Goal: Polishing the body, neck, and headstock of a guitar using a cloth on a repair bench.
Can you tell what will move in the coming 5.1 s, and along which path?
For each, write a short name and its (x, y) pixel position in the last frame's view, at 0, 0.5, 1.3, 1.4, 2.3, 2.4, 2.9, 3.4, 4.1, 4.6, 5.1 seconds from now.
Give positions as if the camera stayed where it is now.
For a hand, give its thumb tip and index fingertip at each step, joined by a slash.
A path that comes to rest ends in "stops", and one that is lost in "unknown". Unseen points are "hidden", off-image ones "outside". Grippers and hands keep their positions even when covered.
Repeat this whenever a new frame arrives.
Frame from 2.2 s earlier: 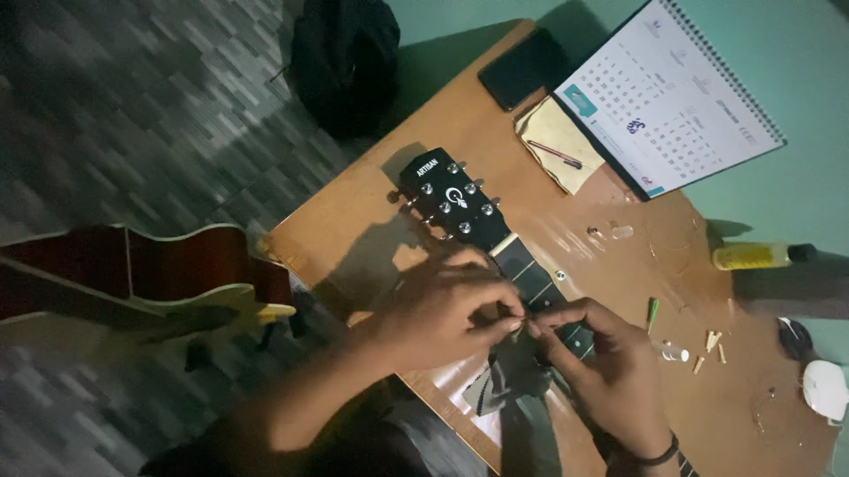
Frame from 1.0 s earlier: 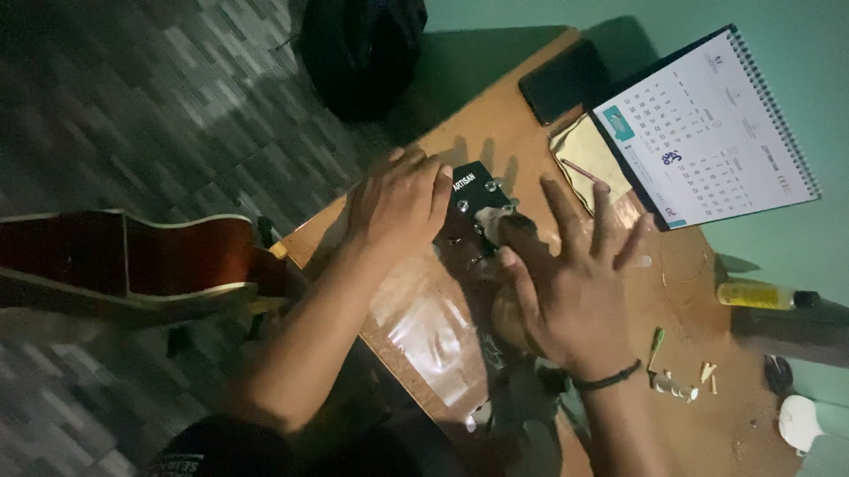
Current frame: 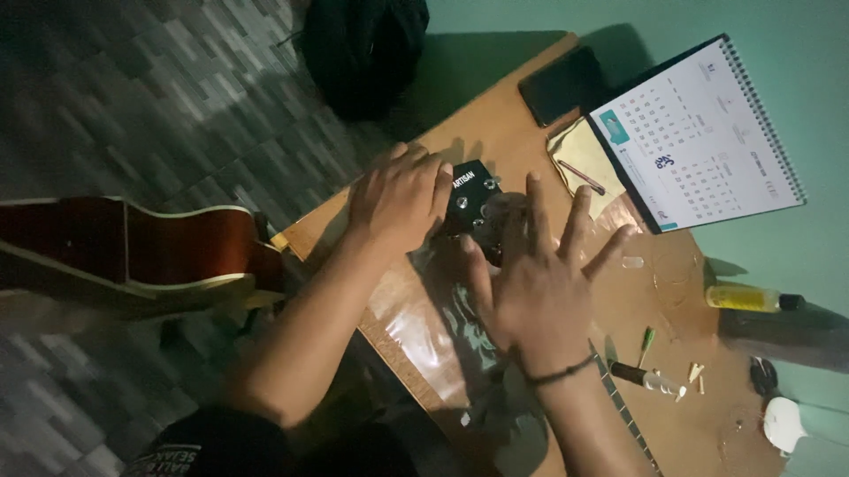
orange travel guitar: (484, 228) (571, 343) (595, 381) (592, 377) (549, 307) (553, 316) (488, 230) (473, 209) (578, 350) (581, 356) (469, 220)
small grey-green polishing cloth: (504, 215) (480, 220) (522, 236) (526, 223) (510, 189) (505, 200) (514, 234) (486, 234) (462, 200) (455, 198) (463, 172)
left hand: (446, 168)/(434, 179) (445, 169)/(435, 176) (448, 167)/(442, 174) (449, 169)/(442, 173) (460, 183)/(438, 176) (461, 185)/(438, 171) (447, 169)/(439, 174) (447, 171)/(450, 161) (447, 166)/(440, 174) (443, 160)/(445, 165) (441, 148)/(438, 178)
right hand: (463, 248)/(501, 206) (389, 260)/(479, 208) (458, 273)/(518, 241) (456, 269)/(536, 211) (492, 234)/(495, 172) (506, 252)/(508, 204) (494, 292)/(504, 232) (451, 261)/(467, 230) (414, 263)/(439, 219) (430, 247)/(442, 205) (430, 197)/(459, 171)

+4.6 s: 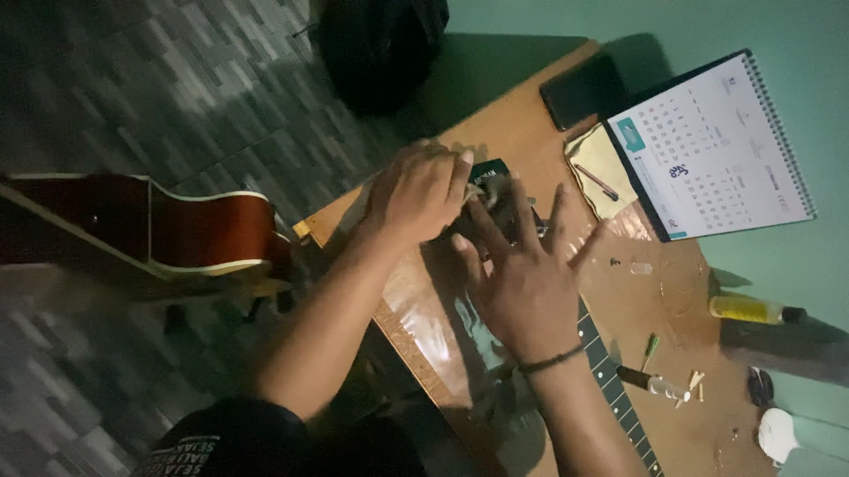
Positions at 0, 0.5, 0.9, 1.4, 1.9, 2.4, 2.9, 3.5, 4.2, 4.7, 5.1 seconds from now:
orange travel guitar: (596, 358) (489, 219) (493, 208) (486, 244) (488, 224) (513, 245) (530, 268) (538, 263) (506, 211) (461, 204) (562, 287)
small grey-green polishing cloth: (483, 196) (492, 171) (494, 166) (493, 181) (487, 168) (491, 213) (503, 234) (520, 255) (508, 236) (462, 166) (486, 167)
left hand: (471, 158)/(470, 163) (470, 146)/(462, 176) (453, 175)/(462, 172) (469, 157)/(462, 178) (468, 160)/(451, 189) (475, 143)/(457, 187) (488, 149)/(461, 180) (475, 159)/(473, 164) (472, 144)/(454, 170) (449, 111)/(440, 112) (471, 165)/(452, 183)
right hand: (456, 242)/(468, 202) (462, 193)/(485, 170) (475, 193)/(490, 162) (491, 208)/(483, 184) (498, 174)/(492, 167) (526, 196)/(497, 230) (537, 232)/(516, 260) (522, 305)/(513, 291) (507, 263)/(502, 255) (469, 185)/(472, 191) (506, 152)/(510, 170)

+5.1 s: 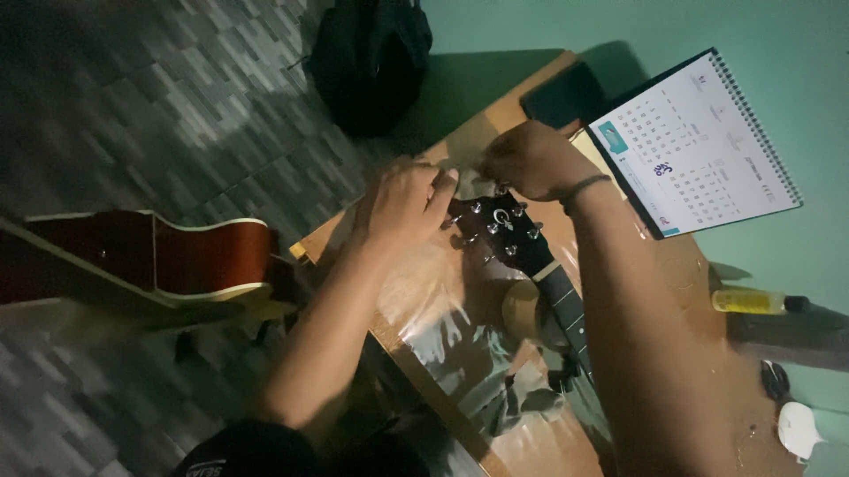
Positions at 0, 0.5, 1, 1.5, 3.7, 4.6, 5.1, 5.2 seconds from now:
orange travel guitar: (554, 289) (563, 306) (566, 321) (564, 326) outside (647, 475) (627, 449) (620, 436)
small grey-green polishing cloth: (471, 179) (508, 201) (537, 243) (562, 296) outside (558, 437) (536, 415) (536, 414)
left hand: (455, 178)/(439, 196) (462, 167)/(445, 195) (462, 178)/(445, 202) (463, 178)/(444, 210) outside (612, 450)/(571, 383) (580, 392)/(555, 377) (590, 404)/(560, 364)
right hand: (488, 163)/(495, 180) (528, 211)/(533, 214) (559, 262)/(555, 251) (591, 303)/(583, 288) outside outside outside outside

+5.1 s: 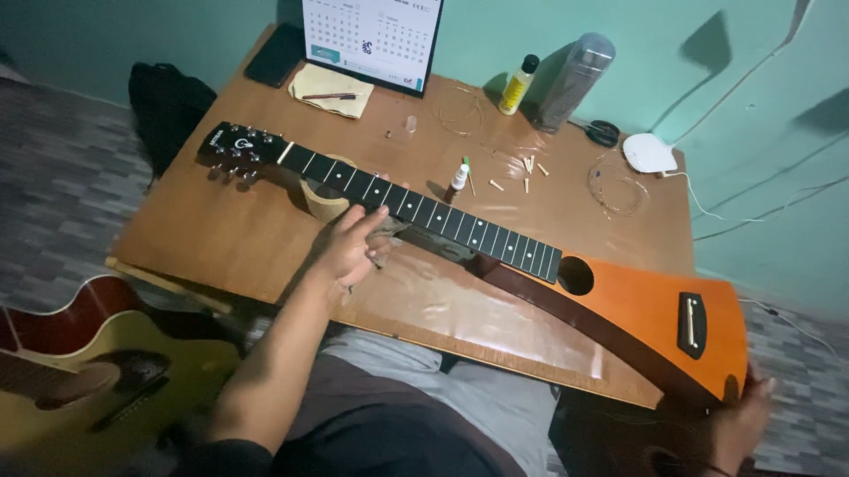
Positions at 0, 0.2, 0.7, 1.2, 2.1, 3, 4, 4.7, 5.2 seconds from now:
orange travel guitar: (484, 241) (485, 240) (504, 254) (508, 251) (462, 223) (450, 202) (431, 200) (430, 200) (421, 205)
roll of beige masking tape: (326, 199) (326, 199) (326, 199) (326, 199) (326, 199) (319, 203) (236, 181) (229, 174) (221, 182)
left hand: (381, 213)/(369, 220) (384, 213)/(377, 211) (384, 216)/(389, 182) (379, 191)/(377, 188) (385, 177)/(371, 182) (324, 221)/(312, 214) (238, 196)/(228, 193) (240, 199)/(229, 180) (245, 205)/(218, 186)
right hand: (769, 381)/(739, 364) (751, 392)/(749, 382) (785, 411)/(784, 381) (826, 296)/(799, 319) (443, 246)/(441, 175) (426, 217)/(401, 174) (405, 218)/(386, 177) (391, 215)/(391, 180) (380, 219)/(381, 160)

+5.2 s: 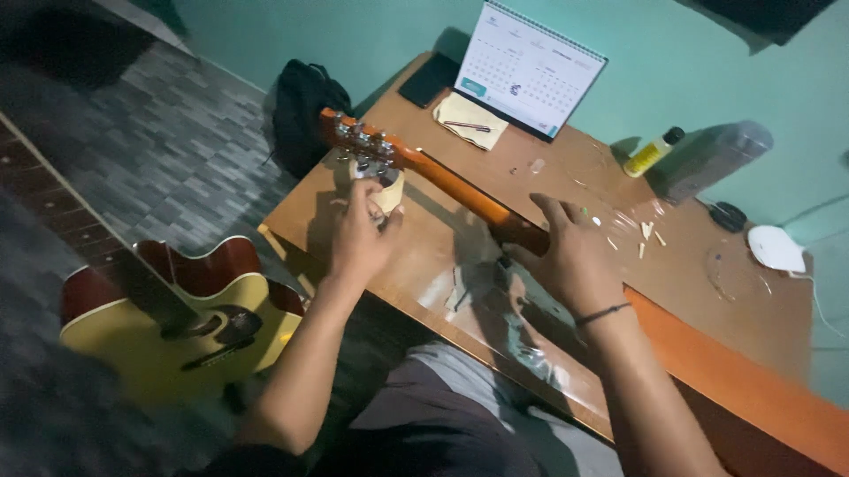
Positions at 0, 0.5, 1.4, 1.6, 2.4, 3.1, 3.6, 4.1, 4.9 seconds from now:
orange travel guitar: (550, 249) (596, 296) (596, 296) (596, 296) (596, 292) (591, 283) (594, 297) (605, 300) (616, 315)
small grey-green polishing cloth: hidden (537, 338) (582, 448) (579, 427) (656, 335) (674, 333) (774, 390) (832, 417) outside
left hand: (401, 213)/(382, 190) (545, 347)/(552, 318) (589, 437)/(566, 425) (554, 426)/(565, 408) (589, 331)/(627, 286) (577, 336)/(623, 271) (600, 349)/(636, 286) (615, 356)/(649, 293) (649, 378)/(654, 297)
right hand: (517, 254)/(532, 201) (550, 362)/(555, 350) (614, 424)/(611, 432) (617, 425)/(616, 431) (677, 387)/(691, 372) (573, 338)/(624, 296) (653, 351)/(709, 331) (713, 389)/(768, 365) (762, 417)/(835, 408)

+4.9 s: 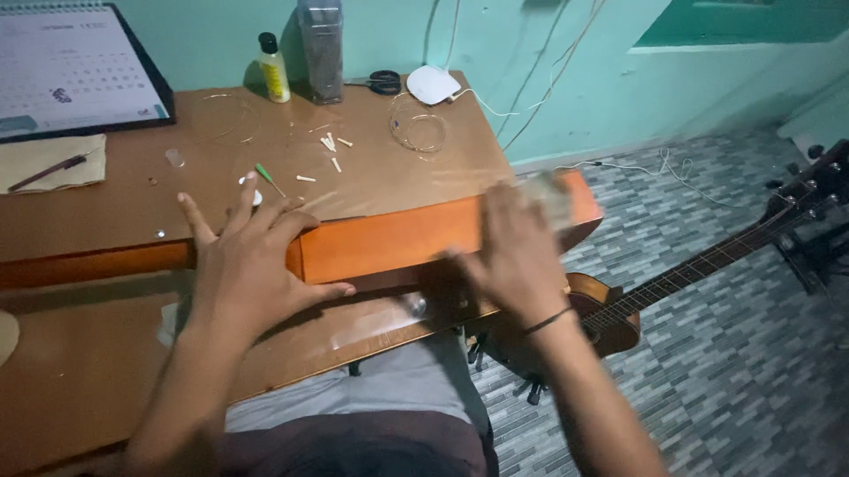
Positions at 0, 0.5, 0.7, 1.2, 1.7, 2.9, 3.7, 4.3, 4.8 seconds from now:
orange travel guitar: (325, 252) (328, 250) (322, 249) (304, 256) (303, 255) (240, 250) (241, 251) (271, 256) (261, 245)
small grey-green polishing cloth: (541, 201) (548, 203) (430, 234) (564, 201) (495, 208) (303, 254) (293, 248) (337, 241) (301, 258)
left hand: (358, 294)/(318, 220) (357, 291)/(318, 221) (355, 290)/(318, 220) (358, 291)/(317, 221) (348, 294)/(317, 231) (236, 287)/(243, 233) (241, 294)/(244, 236) (296, 301)/(245, 230) (269, 296)/(249, 222)
right hand: (445, 250)/(485, 197) (450, 249)/(496, 187) (351, 310)/(381, 222) (464, 236)/(507, 178) (426, 248)/(443, 204) (236, 343)/(246, 260) (228, 337)/(248, 243) (294, 314)/(306, 229) (286, 340)/(261, 278)

